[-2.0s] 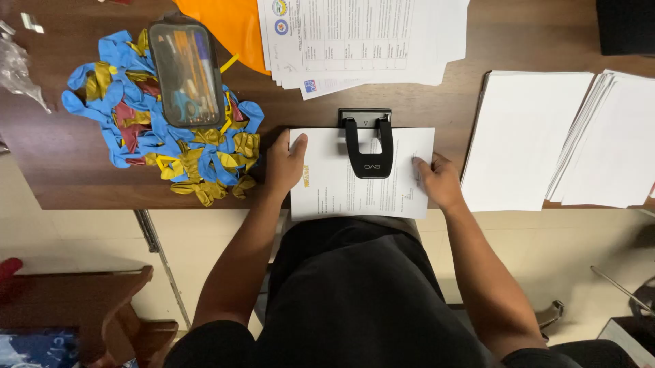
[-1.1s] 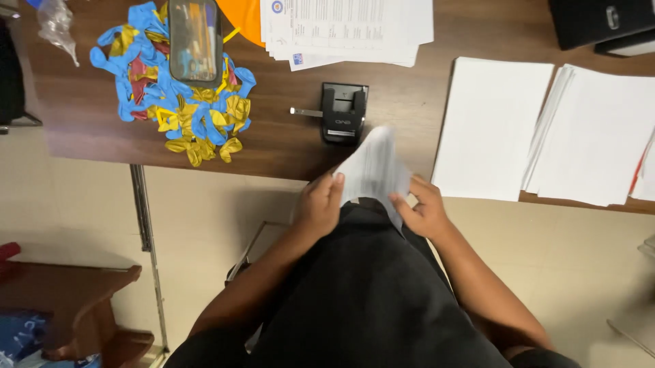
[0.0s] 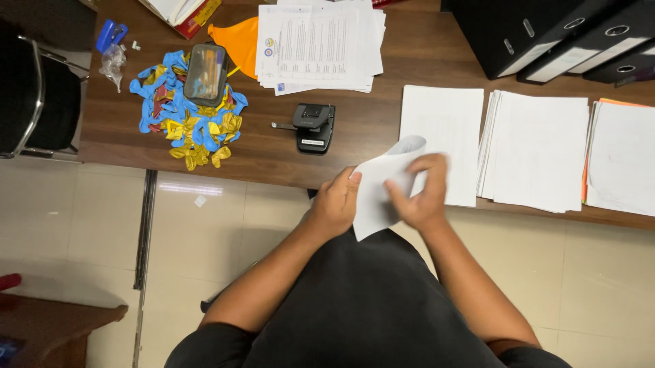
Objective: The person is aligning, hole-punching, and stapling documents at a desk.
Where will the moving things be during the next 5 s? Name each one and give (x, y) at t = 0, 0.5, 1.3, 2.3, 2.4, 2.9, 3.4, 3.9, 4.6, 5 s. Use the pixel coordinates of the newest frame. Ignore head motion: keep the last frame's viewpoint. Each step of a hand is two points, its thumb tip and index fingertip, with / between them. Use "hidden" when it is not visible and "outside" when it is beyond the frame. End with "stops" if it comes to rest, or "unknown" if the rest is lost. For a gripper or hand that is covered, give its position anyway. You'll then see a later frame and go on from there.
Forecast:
printed letter with yellow logo: (383, 188) (377, 194) (366, 179) (327, 170) (320, 183) (309, 168) (306, 166) (310, 167) (306, 158) (303, 154)
left hand: (358, 174)/(363, 172) (350, 167)/(356, 170) (333, 148)/(339, 155) (278, 144)/(279, 145) (277, 148)/(278, 149) (275, 135)/(271, 134) (274, 127)/(271, 127) (275, 128)/(273, 129) (274, 117)/(272, 121) (273, 117)/(272, 124)
right hand: (390, 180)/(413, 171) (417, 164)/(416, 161) (485, 133)/(465, 136) (384, 175)/(377, 177) (383, 172)/(378, 173) (356, 157)/(353, 165) (358, 162)/(354, 170) (368, 167)/(364, 172) (359, 149)/(356, 159) (368, 136)/(370, 140)

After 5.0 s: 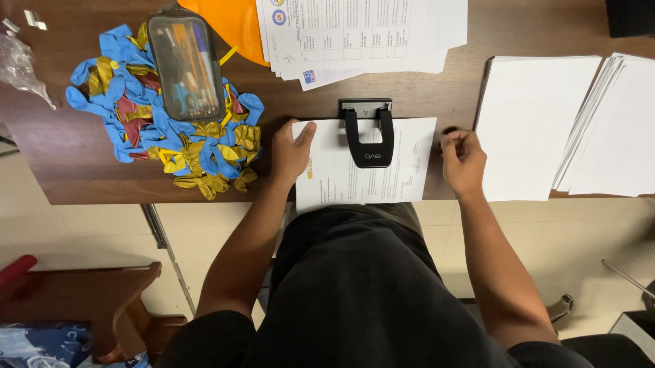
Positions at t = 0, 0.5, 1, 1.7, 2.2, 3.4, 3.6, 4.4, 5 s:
printed letter with yellow logo: (363, 172) (363, 173) (347, 169) (345, 169) (359, 189) (397, 3) outside (403, 25) (403, 25)
black two-hole punch: (367, 132) (367, 132) (367, 134) (369, 135) (382, 132) stops
left hand: (314, 124)/(310, 127) (314, 125)/(310, 124) (313, 126)/(309, 125) (315, 126)/(311, 124) (324, 153)/(321, 152) (301, 44)/(302, 42) (287, 13)/(284, 14) (478, 142)/(479, 129) (493, 154)/(501, 111)
right hand: (445, 138)/(447, 140) (406, 161)/(402, 169) (343, 183)/(364, 194) (346, 186)/(363, 195) (399, 164)/(404, 142) (471, 47)/(465, 50) (442, 26)/(442, 30) (507, 165)/(518, 147) (546, 200)/(564, 188)

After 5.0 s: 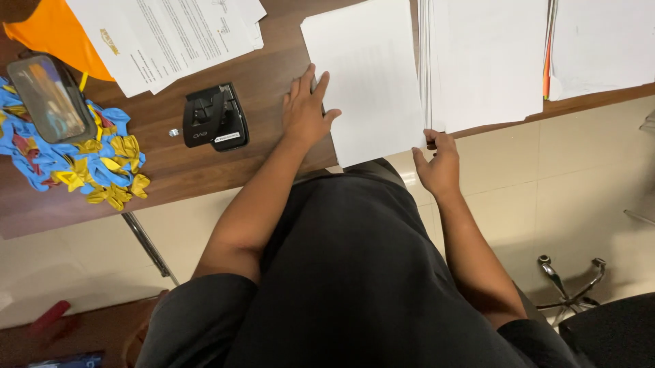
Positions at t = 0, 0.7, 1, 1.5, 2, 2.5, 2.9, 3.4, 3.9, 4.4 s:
printed document with signature blocks: (364, 82) (374, 84) (381, 96) (327, 127) (321, 132) (278, 140) (228, 162) (267, 180) (270, 161) (276, 153)
left hand: (338, 116)/(325, 73) (355, 179)/(362, 146) (338, 127)/(343, 112) (294, 139)/(314, 124) (245, 202)/(250, 180) (221, 176)/(230, 162) (204, 163)/(223, 139) (212, 171)/(228, 148) (183, 151)/(206, 136) (219, 192)/(222, 179)
right hand: (414, 150)/(426, 133) (435, 129)/(426, 132) (460, 116)/(440, 121) (385, 102)/(360, 117) (383, 118)/(378, 86) (317, 135)/(324, 129) (277, 214)/(256, 150) (324, 153)/(314, 120) (365, 206)/(328, 162) (318, 153)/(327, 143)

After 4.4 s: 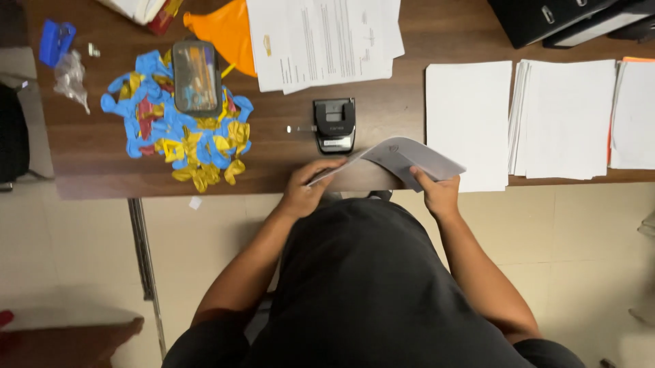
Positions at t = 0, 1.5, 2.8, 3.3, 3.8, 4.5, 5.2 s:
printed document with signature blocks: (389, 153) (362, 153) (353, 166) (348, 190) (408, 178) (392, 180) (378, 183)
left hand: (332, 175)/(339, 164) (301, 185)/(308, 174) (290, 175)/(301, 162) (247, 147)/(292, 147) (315, 156)/(324, 149) (343, 169)/(359, 161) (339, 162)/(352, 175)
right hand: (413, 166)/(418, 161) (407, 163)/(406, 155) (397, 170)/(387, 162) (401, 187)/(395, 180) (488, 142)/(500, 118) (420, 201)/(416, 138) (363, 194)/(405, 121)

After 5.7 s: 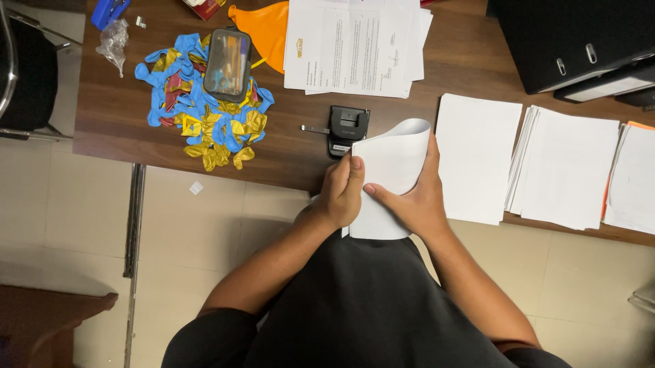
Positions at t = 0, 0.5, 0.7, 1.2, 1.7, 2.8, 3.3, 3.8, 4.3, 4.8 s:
printed document with signature blocks: (387, 178) (389, 195) (393, 196) (403, 206) (379, 180) (361, 199) (336, 175) (331, 168) stops
left hand: (357, 159)/(371, 157) (359, 167)/(366, 163) (357, 171)/(364, 173) (366, 175)/(366, 187) (330, 145)/(345, 150) (310, 184)/(315, 178) (290, 154)/(297, 155) (289, 142)/(289, 149) stops
right hand: (368, 188)/(426, 128) (426, 167)/(420, 155) (448, 162)/(433, 161) (477, 170)/(457, 179) (475, 161)/(467, 137) (415, 170)/(409, 178) (379, 155)/(379, 165) (376, 147)/(374, 157) stops

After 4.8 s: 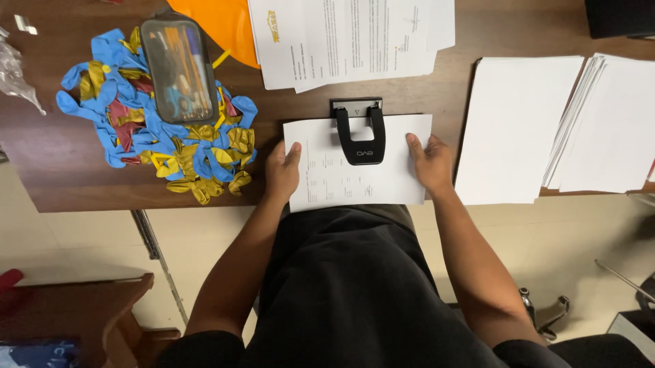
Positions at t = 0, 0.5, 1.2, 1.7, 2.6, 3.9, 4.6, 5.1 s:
printed document with signature blocks: (357, 170) (358, 169) (353, 169) (341, 161) (341, 160) (405, 237) (361, 44) (353, 15)
black two-hole punch: (358, 130) (358, 130) (358, 130) (354, 130) (358, 127) (363, 146) stops
left hand: (299, 144)/(302, 142) (299, 144)/(301, 139) (296, 147)/(302, 144) (294, 146)/(299, 143) (297, 143)/(302, 145) (370, 222)/(377, 210) (278, 54)/(280, 38) (268, 59)/(245, 23)
right hand: (409, 137)/(412, 146) (408, 138)/(410, 148) (409, 133)/(428, 127) (321, 175)/(345, 189) (335, 190)/(346, 196) (452, 212)/(437, 183) (456, 41)/(456, 40) (424, 33)/(443, 19)

